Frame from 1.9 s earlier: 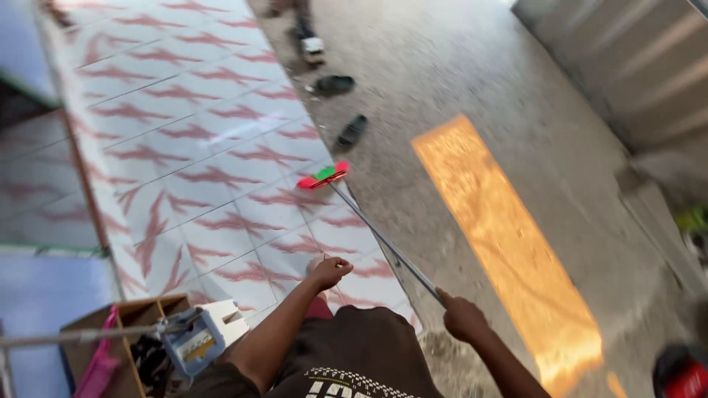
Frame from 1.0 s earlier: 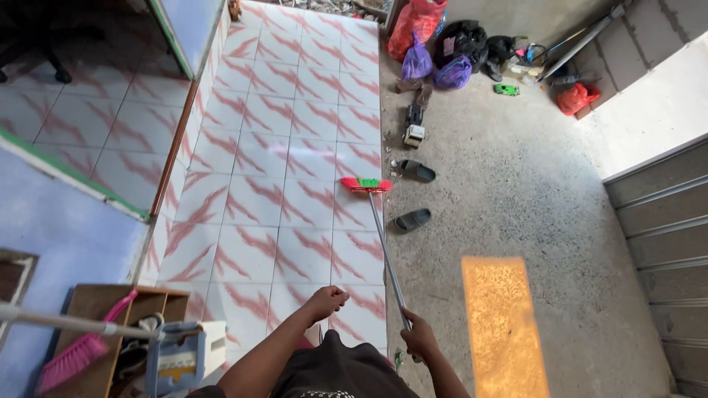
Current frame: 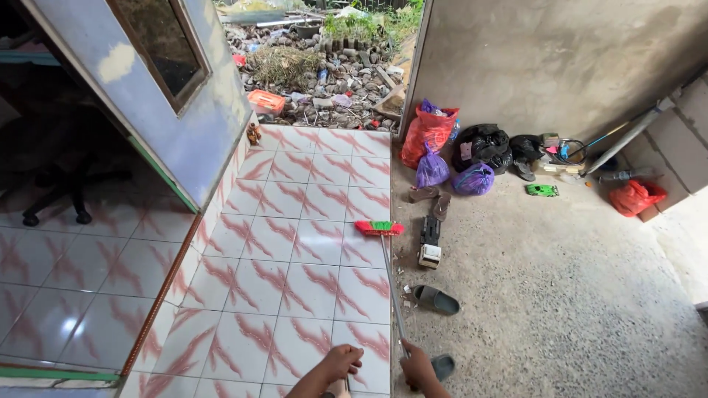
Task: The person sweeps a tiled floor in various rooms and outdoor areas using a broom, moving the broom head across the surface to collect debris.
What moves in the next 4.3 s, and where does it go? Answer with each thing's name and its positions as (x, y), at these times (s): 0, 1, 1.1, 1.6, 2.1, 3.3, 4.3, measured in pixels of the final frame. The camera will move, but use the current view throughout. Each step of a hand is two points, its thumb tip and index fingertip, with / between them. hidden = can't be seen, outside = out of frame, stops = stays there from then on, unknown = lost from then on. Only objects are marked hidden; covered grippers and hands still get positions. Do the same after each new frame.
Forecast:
broom with red and green head and gray handle: (391, 279) (398, 134) (399, 126) (384, 99) (335, 93) (262, 138) (228, 266)
left hand: (365, 346)/(364, 354) (375, 172)/(368, 175) (377, 166)/(370, 171) (368, 128)/(363, 136) (340, 107)/(338, 116) (320, 137)/(321, 144) (329, 223)/(330, 230)
right hand: (403, 359)/(402, 336) (420, 172)/(415, 167) (426, 160)/(420, 156) (434, 102)/(420, 102) (388, 72)/(375, 76) (268, 104)/(260, 113) (221, 208)/(214, 225)

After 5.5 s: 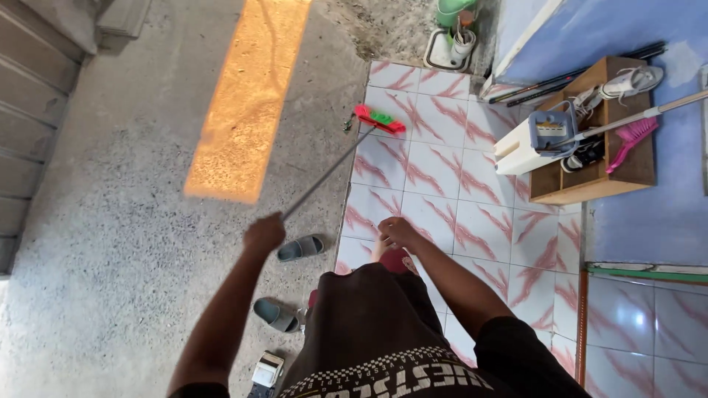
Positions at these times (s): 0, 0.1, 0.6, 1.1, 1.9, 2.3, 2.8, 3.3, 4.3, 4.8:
broom with red and green head and gray handle: (330, 171) (327, 150) (345, 45) outside (517, 25) (552, 62) (555, 116) (563, 211) (698, 366) outside
left hand: (281, 223)/(278, 216) (274, 193)/(261, 197) (278, 51)/(262, 57) outside outside outside/(552, 8) (518, 60)/(535, 84) (580, 144)/(570, 153) (695, 293)/(673, 291) outside
right hand: (378, 225)/(378, 228) (390, 210)/(391, 217) (418, 145)/(418, 150) (450, 105)/(451, 113) (465, 107)/(461, 119) (509, 54)/(502, 62) (523, 83)/(520, 83) (508, 141)/(502, 160) (611, 319)/(612, 334) outside

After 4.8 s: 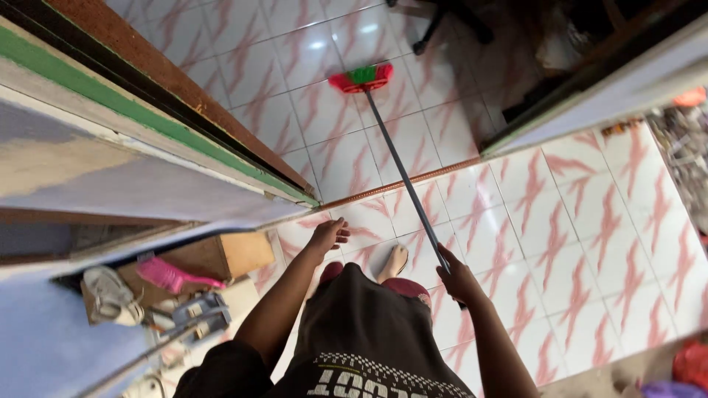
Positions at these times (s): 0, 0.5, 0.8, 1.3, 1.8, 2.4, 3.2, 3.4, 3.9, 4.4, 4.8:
broom with red and green head and gray handle: (400, 168) (366, 89) (327, 29) outside outside outside outside outside outside outside outside
left hand: (341, 219)/(347, 227) (364, 161)/(374, 168) (364, 95)/(370, 101) (326, 11)/(324, 23) outside outside outside outside outside outside outside
right hand: (437, 269)/(438, 244) (404, 168)/(401, 145) (376, 101)/(366, 82) (313, 20)/(299, 12) outside outside outside outside outside outside outside

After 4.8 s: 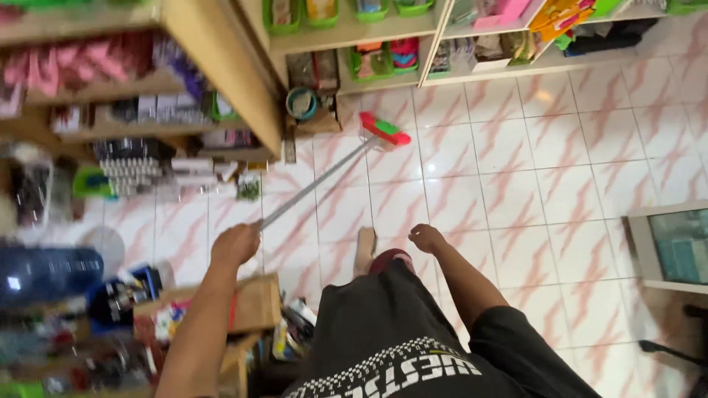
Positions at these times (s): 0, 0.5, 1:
broom with red and green head and gray handle: (317, 182) (351, 95) (407, 37)
left hand: (253, 236)/(261, 220) (270, 125)/(278, 117) (330, 23)/(343, 24)
right hand: (405, 236)/(409, 231) (398, 160)/(402, 159) (422, 114)/(429, 120)

